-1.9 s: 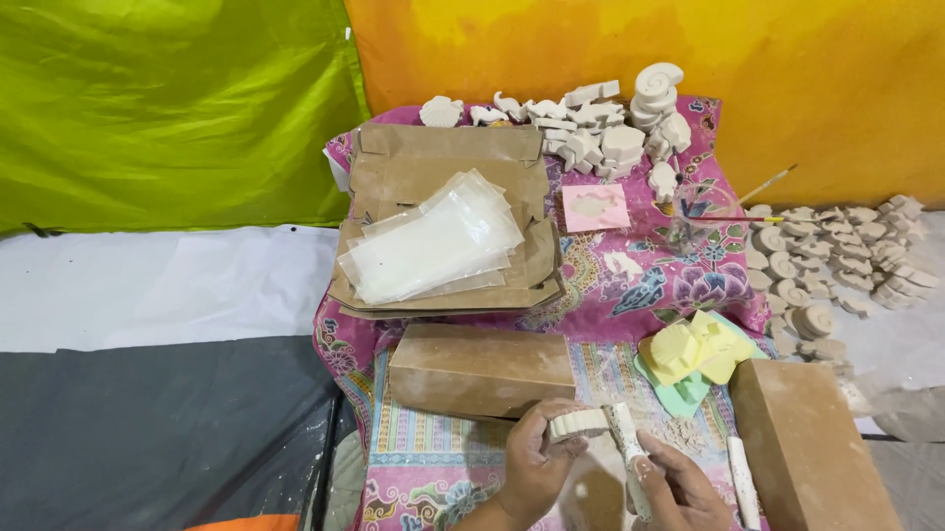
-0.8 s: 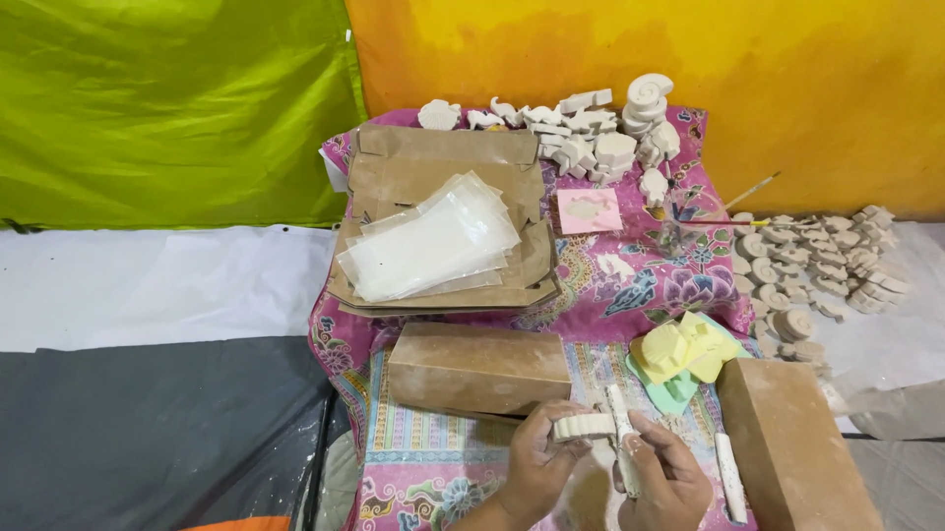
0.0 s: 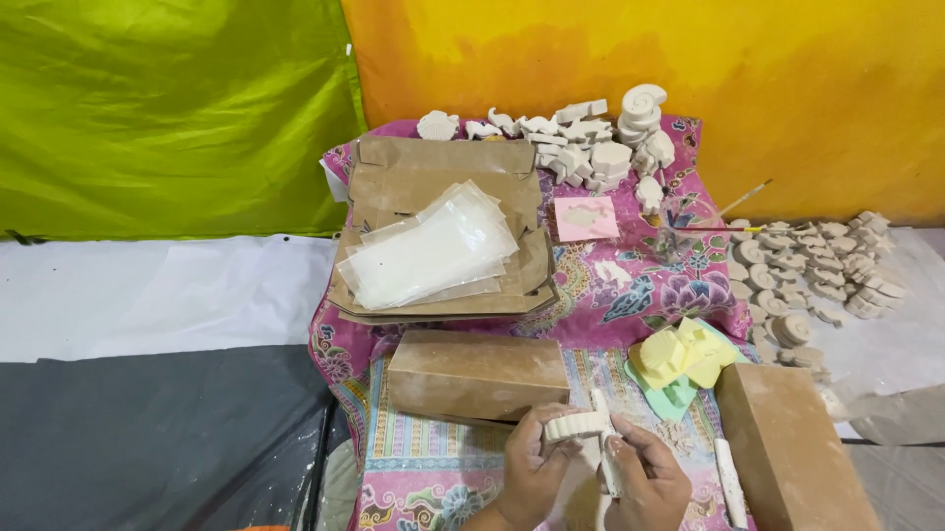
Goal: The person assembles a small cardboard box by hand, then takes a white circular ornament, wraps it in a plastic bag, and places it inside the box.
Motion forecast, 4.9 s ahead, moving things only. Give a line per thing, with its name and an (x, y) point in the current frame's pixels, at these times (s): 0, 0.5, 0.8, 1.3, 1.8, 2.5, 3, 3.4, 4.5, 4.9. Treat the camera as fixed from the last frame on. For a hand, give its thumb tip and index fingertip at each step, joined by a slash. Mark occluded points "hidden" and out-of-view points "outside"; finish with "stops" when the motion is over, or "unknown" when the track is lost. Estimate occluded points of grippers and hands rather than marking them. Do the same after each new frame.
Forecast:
white shell-shaped plaster ornament: (574, 426) (581, 434) (577, 431) (591, 437) (588, 435) (588, 441) (587, 446) (590, 441) (633, 432) (624, 431)
white plaster-coated scraping tool: (607, 441) (604, 437) (624, 464) (611, 446) (589, 464) (594, 458) (642, 437) (662, 447) hidden (680, 470)
left hand: (576, 443)/(571, 414) (587, 449)/(583, 421) (577, 444)/(578, 413) (579, 427)/(596, 404) (564, 414)/(604, 407) (572, 430)/(606, 414) (570, 420)/(605, 412) (580, 419)/(611, 409) (672, 530)/(663, 490) (693, 516)/(693, 462)
right hand: (616, 447)/(617, 424) (617, 441)/(613, 419) (635, 480)/(635, 453) (608, 471)/(617, 441) (580, 478)/(580, 449) (586, 474)/(606, 442) (643, 439)/(653, 416) (675, 444)/(677, 428) (653, 411)/(622, 393) unknown

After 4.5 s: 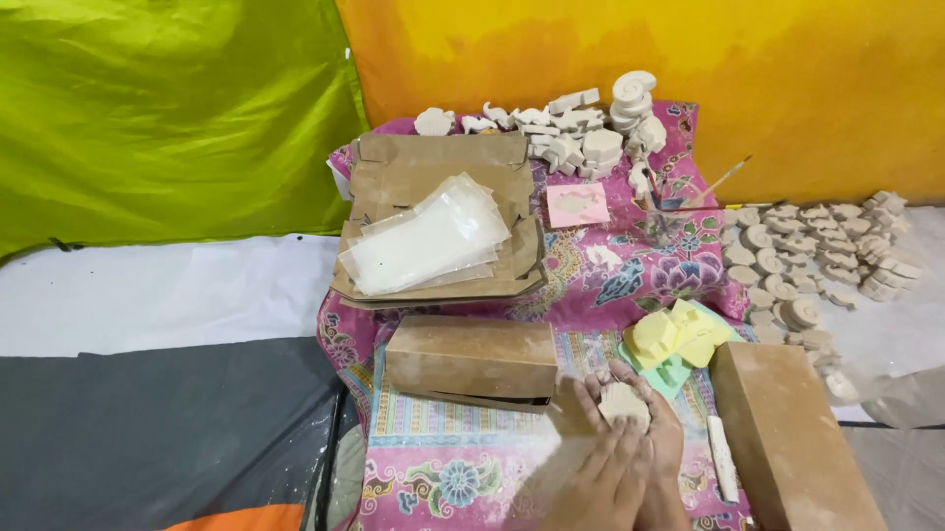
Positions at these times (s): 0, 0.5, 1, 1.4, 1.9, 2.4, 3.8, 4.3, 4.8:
white shell-shaped plaster ornament: (623, 406) (616, 406) (609, 407) (615, 419) hidden hidden hidden (556, 278) hidden
small brown cardboard box: (471, 361) (471, 361) (471, 361) (471, 361) (471, 361) (471, 361) (453, 328) (434, 344) (441, 353)
clear plastic bag: hidden hidden hidden hidden (430, 227) (431, 222) (419, 216) (415, 218) (410, 203)
left hand: (656, 498)/(649, 459) (672, 481)/(677, 431) (634, 458)/(653, 435) (487, 402)/(480, 360) (409, 273)/(411, 263) (401, 263)/(393, 256) (416, 292)/(416, 268) (406, 266)/(408, 266) (375, 242)/(376, 224)

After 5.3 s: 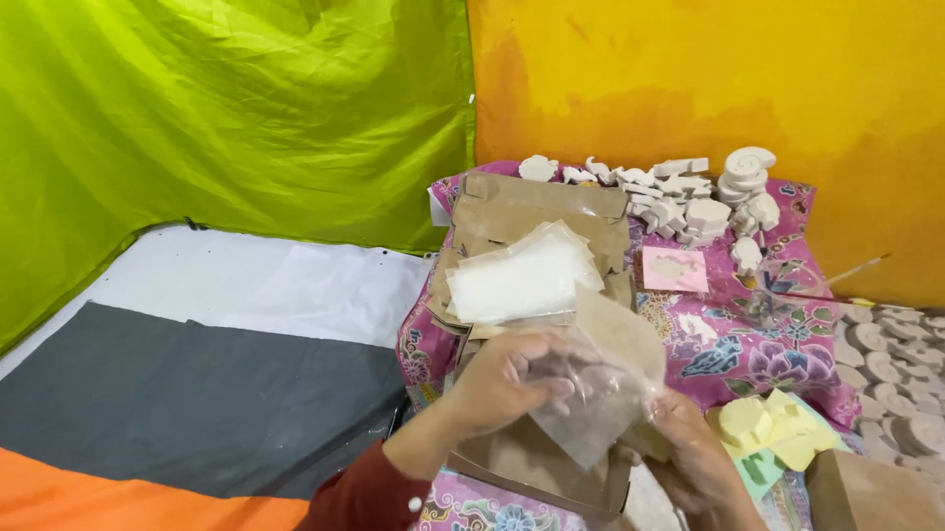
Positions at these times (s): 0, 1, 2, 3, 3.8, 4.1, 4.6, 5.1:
white shell-shaped plaster ornament: hidden hidden outside (668, 497) (687, 510) (694, 515) (708, 527) (665, 510)
clear plastic bag: (598, 378) (630, 506) (602, 510) (640, 491) (616, 408) (632, 400) outside outside
left hand: (562, 394)/(588, 359) outside/(603, 484) (582, 492)/(586, 471) (621, 472)/(623, 407) (656, 462)/(664, 383) (668, 463)/(680, 376) outside/(676, 460) (646, 529)/(655, 493)
right hand: (639, 405)/(618, 376) outside outside/(683, 515) (650, 514)/(700, 522) (659, 497)/(666, 471) (667, 507)/(684, 459) outside/(708, 484) outside/(705, 516)

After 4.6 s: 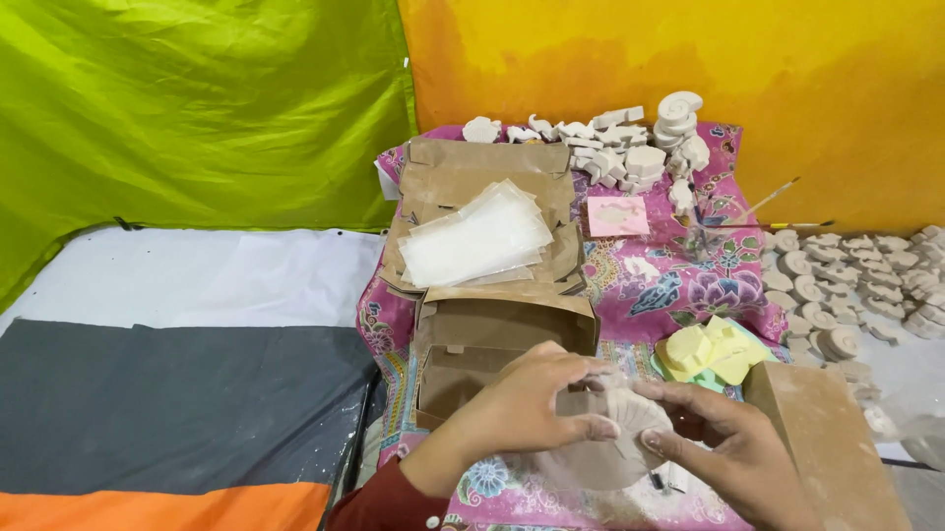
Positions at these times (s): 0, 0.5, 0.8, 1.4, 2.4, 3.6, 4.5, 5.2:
white shell-shaped plaster ornament: (638, 425) (603, 418) (594, 443) (593, 423) (589, 432) (546, 420) (562, 444) (573, 450)
clear plastic bag: (608, 435) (600, 458) (601, 476) (589, 439) (642, 391) (619, 434) (602, 461) (605, 458)
left hand: (608, 434)/(608, 373) (588, 436)/(595, 407) (581, 463)/(597, 414) (569, 426)/(597, 412) (561, 451)/(573, 428) (516, 398)/(540, 399) (537, 413)/(547, 431) (546, 437)/(556, 429)
right hand: (650, 446)/(640, 392) (632, 457)/(636, 416) (639, 462)/(638, 462) (645, 433)/(645, 431) (577, 462)/(581, 424) (736, 450)/(710, 457) (618, 489)/(618, 473) (603, 483)/(594, 445)

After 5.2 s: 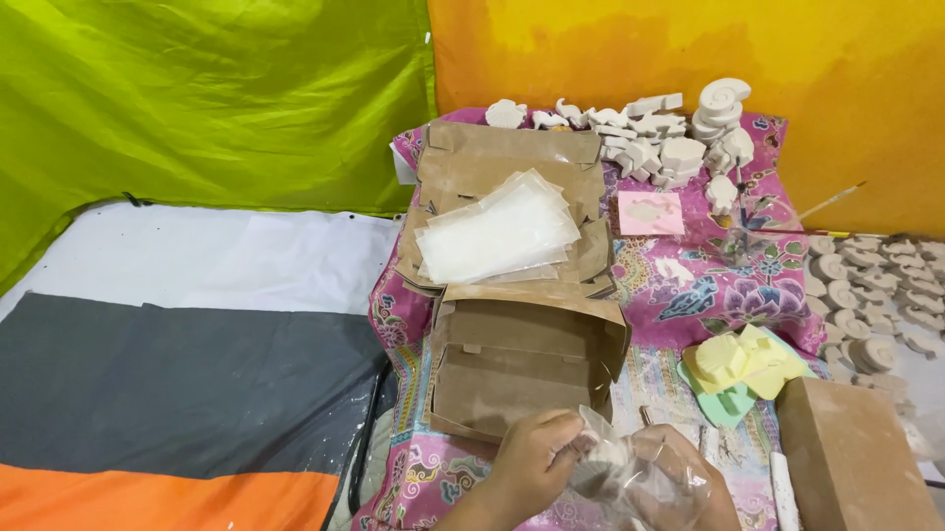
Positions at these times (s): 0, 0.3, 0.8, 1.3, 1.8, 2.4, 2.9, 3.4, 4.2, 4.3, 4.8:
white shell-shaped plaster ornament: (600, 465) (628, 442) (623, 456) (639, 429) (598, 434) (610, 423) (590, 403) (573, 402) (547, 414) (558, 426) (552, 402)
clear plastic bag: (635, 475) (646, 451) (639, 468) (633, 437) (627, 448) (632, 445) (615, 431) (592, 431) (594, 387) (596, 393) (599, 411)
left hand: (574, 452)/(585, 444) (569, 417)/(558, 437) (582, 464)/(607, 430) (619, 474)/(598, 426) (612, 483)/(607, 430) (631, 483)/(617, 418) (579, 426)/(591, 412) (567, 418)/(570, 380) (540, 419)/(546, 397) (538, 425)/(547, 393) (545, 429)/(543, 379)
right hand: (629, 498)/(621, 457) (659, 465)/(671, 436) (662, 495)/(653, 444) (660, 447)/(653, 428) (634, 459)/(620, 440) (630, 462)/(617, 441) (640, 460)/(626, 439) (651, 498)/(613, 468) (682, 389)/(690, 397) (682, 386)/(695, 393) (637, 463)/(638, 466)

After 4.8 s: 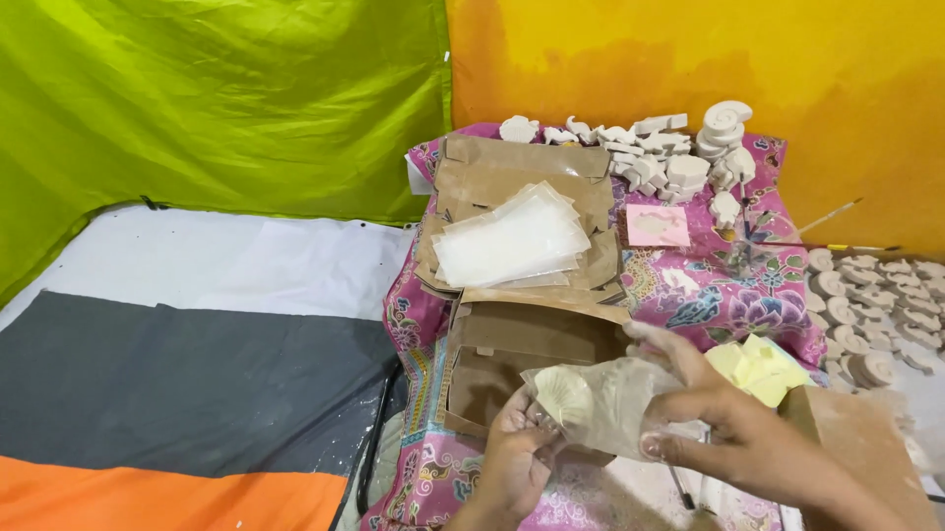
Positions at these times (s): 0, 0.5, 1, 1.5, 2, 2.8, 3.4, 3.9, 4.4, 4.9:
white shell-shaped plaster ornament: (564, 397) (591, 411) (581, 405) (577, 400) (563, 413) (565, 421) (574, 425) (598, 410) (601, 404) (564, 386)
clear plastic bag: (608, 406) (594, 418) (591, 411) (613, 409) (626, 420) (594, 423) (604, 426) (620, 418) (624, 417) (592, 391)
left hand: (556, 425)/(553, 378) (555, 433)/(569, 401) (564, 436)/(572, 405) (550, 412)/(555, 386) (562, 431)/(554, 383) (560, 435)/(558, 391) (570, 436)/(572, 395) (576, 436)/(575, 400) (577, 432)/(575, 412) (563, 405)/(568, 383)
right hand: (645, 451)/(646, 455) (590, 459)/(585, 448) (586, 450)/(582, 433) (698, 444)/(699, 449) (684, 395)/(658, 401) (649, 439)/(631, 447) (620, 432)/(612, 423) (631, 433)/(628, 416) (641, 427)/(632, 406) (643, 393)/(640, 392)

